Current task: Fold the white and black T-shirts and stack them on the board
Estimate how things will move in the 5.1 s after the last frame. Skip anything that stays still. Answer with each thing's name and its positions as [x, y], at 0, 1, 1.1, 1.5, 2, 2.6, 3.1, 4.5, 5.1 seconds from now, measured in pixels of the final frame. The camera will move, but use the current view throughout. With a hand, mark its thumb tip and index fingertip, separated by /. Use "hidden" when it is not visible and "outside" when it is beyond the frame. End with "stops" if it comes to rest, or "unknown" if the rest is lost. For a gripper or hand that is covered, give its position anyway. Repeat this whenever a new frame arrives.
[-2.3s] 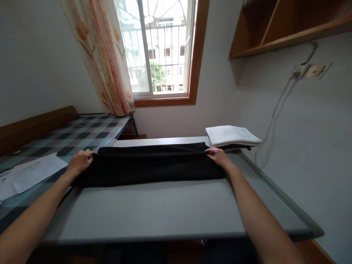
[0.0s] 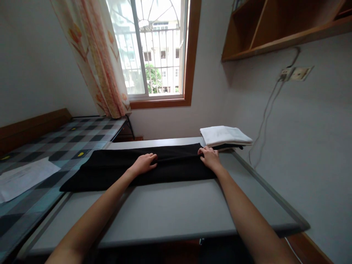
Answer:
left hand: [155, 164]/[156, 161] [84, 168]/[88, 165] [84, 168]/[88, 165] [83, 169]/[85, 167] [124, 158]/[125, 156] [140, 160]/[138, 153] [136, 156]/[134, 150] [94, 160]/[88, 162] [89, 160]/[86, 167]
right hand: [202, 157]/[199, 155] [202, 154]/[199, 152] [202, 154]/[199, 153] [202, 156]/[200, 154] [181, 156]/[181, 150] [186, 156]/[188, 151] [187, 153]/[188, 147] unknown

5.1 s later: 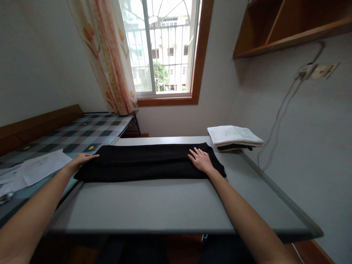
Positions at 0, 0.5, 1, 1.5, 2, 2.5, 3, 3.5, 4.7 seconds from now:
black T-shirt: [153, 162] [166, 161] [168, 162] stops
left hand: [99, 153]/[96, 160] [137, 152]/[134, 150] [146, 156]/[144, 152] [150, 149]/[145, 142] [147, 155]/[147, 149] [146, 157]/[147, 151] [144, 159]/[146, 151] [143, 157]/[146, 151] [142, 172]/[150, 158]

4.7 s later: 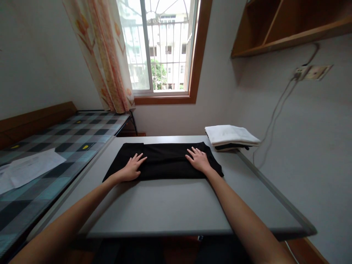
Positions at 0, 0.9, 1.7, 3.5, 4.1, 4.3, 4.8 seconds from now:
black T-shirt: [166, 161] [166, 162] [167, 162] [162, 161] [155, 162] stops
left hand: [138, 172]/[147, 158] [142, 154]/[140, 150] [146, 151]/[145, 153] [193, 165]/[194, 154] [187, 146]/[186, 146] [177, 146]/[176, 139] [172, 148]/[168, 139]

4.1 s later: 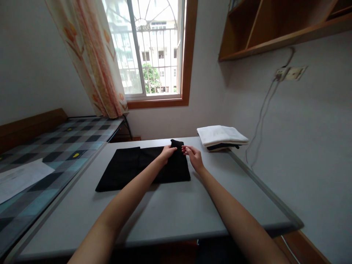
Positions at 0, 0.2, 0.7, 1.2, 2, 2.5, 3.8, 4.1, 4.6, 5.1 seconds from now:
left hand: [179, 148]/[178, 149] [169, 149]/[168, 142] [164, 152]/[160, 143] [163, 163]/[161, 153] [144, 158]/[140, 154] [137, 162]/[137, 161] [157, 166]/[158, 157] [157, 168]/[158, 158] [153, 166]/[153, 157] [156, 167]/[156, 156]
right hand: [185, 148]/[180, 146] [176, 157]/[175, 147] [171, 161]/[169, 151] [169, 166]/[167, 156] [169, 168]/[166, 159] [149, 163]/[154, 153] [174, 152]/[173, 153] [171, 151]/[171, 152] [163, 159]/[165, 154] [161, 160]/[167, 151]

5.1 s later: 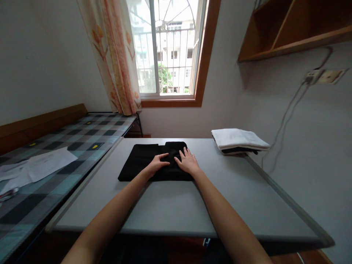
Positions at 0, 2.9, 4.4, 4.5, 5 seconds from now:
black T-shirt: [158, 162] [181, 160] [162, 166] [161, 166] [173, 142]
left hand: [170, 164]/[170, 154] [169, 159]/[168, 155] [158, 155]/[155, 149] [158, 155]/[154, 146] [174, 152]/[181, 141]
right hand: [174, 158]/[180, 150] [200, 149]/[201, 149] [185, 150]/[181, 153] [185, 151]/[182, 154] [208, 143]/[204, 142]

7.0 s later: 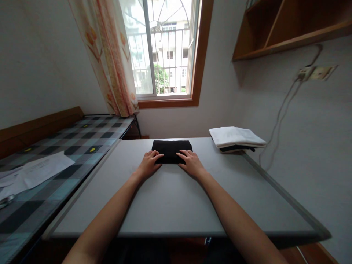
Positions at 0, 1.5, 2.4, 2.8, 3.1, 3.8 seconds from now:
black T-shirt: [172, 151] [223, 103] [234, 133] stops
left hand: [161, 163]/[164, 156] [150, 149]/[155, 155] [163, 161]/[163, 156] unknown
right hand: [179, 163]/[176, 154] [227, 102]/[227, 93] [201, 150]/[200, 147] [189, 161]/[190, 154] [189, 161]/[190, 154] [193, 159]/[192, 155]

